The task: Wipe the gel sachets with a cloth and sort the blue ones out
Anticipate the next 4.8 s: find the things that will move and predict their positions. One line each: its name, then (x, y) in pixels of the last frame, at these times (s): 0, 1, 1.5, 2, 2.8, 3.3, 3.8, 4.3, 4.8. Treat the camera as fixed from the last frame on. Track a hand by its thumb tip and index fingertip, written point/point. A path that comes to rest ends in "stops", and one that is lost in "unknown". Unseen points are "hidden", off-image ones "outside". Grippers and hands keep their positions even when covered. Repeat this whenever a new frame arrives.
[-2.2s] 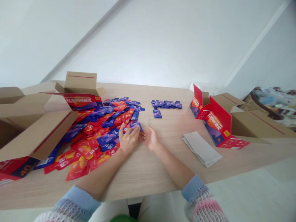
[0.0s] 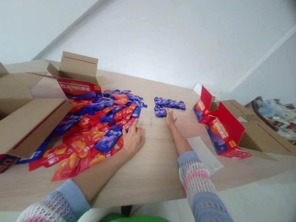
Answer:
blue gel sachet: (108, 140) (119, 138) (156, 129) (171, 109) (168, 111) (165, 110) (167, 112) stops
left hand: (141, 136)/(142, 131) (116, 133)/(113, 136) (148, 130)/(148, 130) (150, 135)/(150, 136) (146, 133)/(145, 134) (145, 134)/(145, 134) (144, 132)/(143, 131) (106, 109)/(108, 106) (110, 104)/(100, 101)
right hand: (169, 111)/(167, 108) (137, 140)/(135, 136) (162, 124)/(154, 124) (171, 110)/(174, 109) (169, 109)/(171, 108) (166, 110)/(168, 107) (174, 114)/(174, 112) (154, 132)/(151, 124) (146, 136)/(141, 129)

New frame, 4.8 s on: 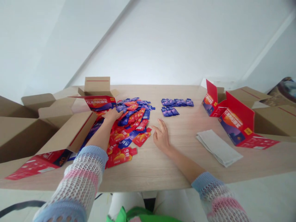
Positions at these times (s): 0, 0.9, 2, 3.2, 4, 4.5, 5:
blue gel sachet: hidden hidden (127, 113) (179, 109) stops
blue gel sachet: hidden hidden (129, 115) (162, 137) (161, 135) (161, 134) (184, 106)
left hand: (123, 111)/(116, 109) (116, 114)/(116, 112) (124, 113)/(114, 108) (158, 134)/(154, 132) (155, 131)/(153, 130) (154, 130)/(152, 130) (154, 129)/(151, 128)
right hand: (156, 133)/(151, 127) (158, 132)/(152, 127) (157, 128)/(153, 125) (181, 108)/(184, 108) (174, 110)/(177, 114) (164, 132)/(165, 139) (187, 104)/(188, 110)

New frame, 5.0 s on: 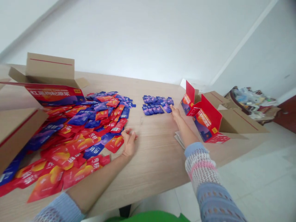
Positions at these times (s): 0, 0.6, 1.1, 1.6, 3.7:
left hand: (133, 132)/(130, 130) (135, 133)/(133, 130) (139, 135)/(138, 132) (142, 137)/(143, 133) (104, 132)/(105, 130)

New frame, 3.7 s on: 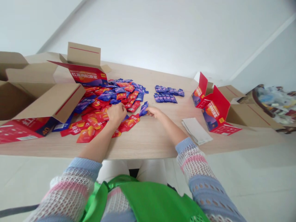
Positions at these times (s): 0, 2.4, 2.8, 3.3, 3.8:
blue gel sachet: (123, 115) (123, 115) (128, 115) (135, 115) (142, 115)
left hand: (122, 108)/(123, 107) (117, 118)/(116, 117) (121, 119)/(121, 117) (122, 114)/(123, 113) (139, 112)/(141, 112)

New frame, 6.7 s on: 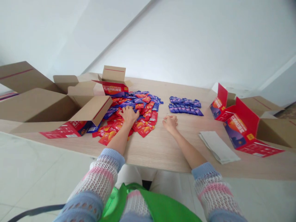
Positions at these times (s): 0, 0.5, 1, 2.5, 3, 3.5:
left hand: (138, 110)/(133, 108) (137, 113)/(137, 113) (146, 114)/(148, 112) (166, 130)/(168, 132) (166, 130)/(168, 132) (166, 131)/(165, 133)
right hand: (164, 121)/(165, 119) (169, 121)/(170, 118) (162, 116)/(158, 120) (204, 110)/(208, 112) (203, 110)/(210, 114) (209, 106)/(208, 105)

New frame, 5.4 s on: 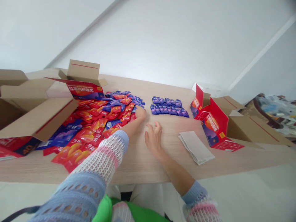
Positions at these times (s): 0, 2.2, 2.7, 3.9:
blue gel sachet: hidden (119, 92) (144, 112) (150, 111)
left hand: (143, 110)/(140, 108) (117, 85)/(108, 79) (145, 108)/(143, 106) unknown

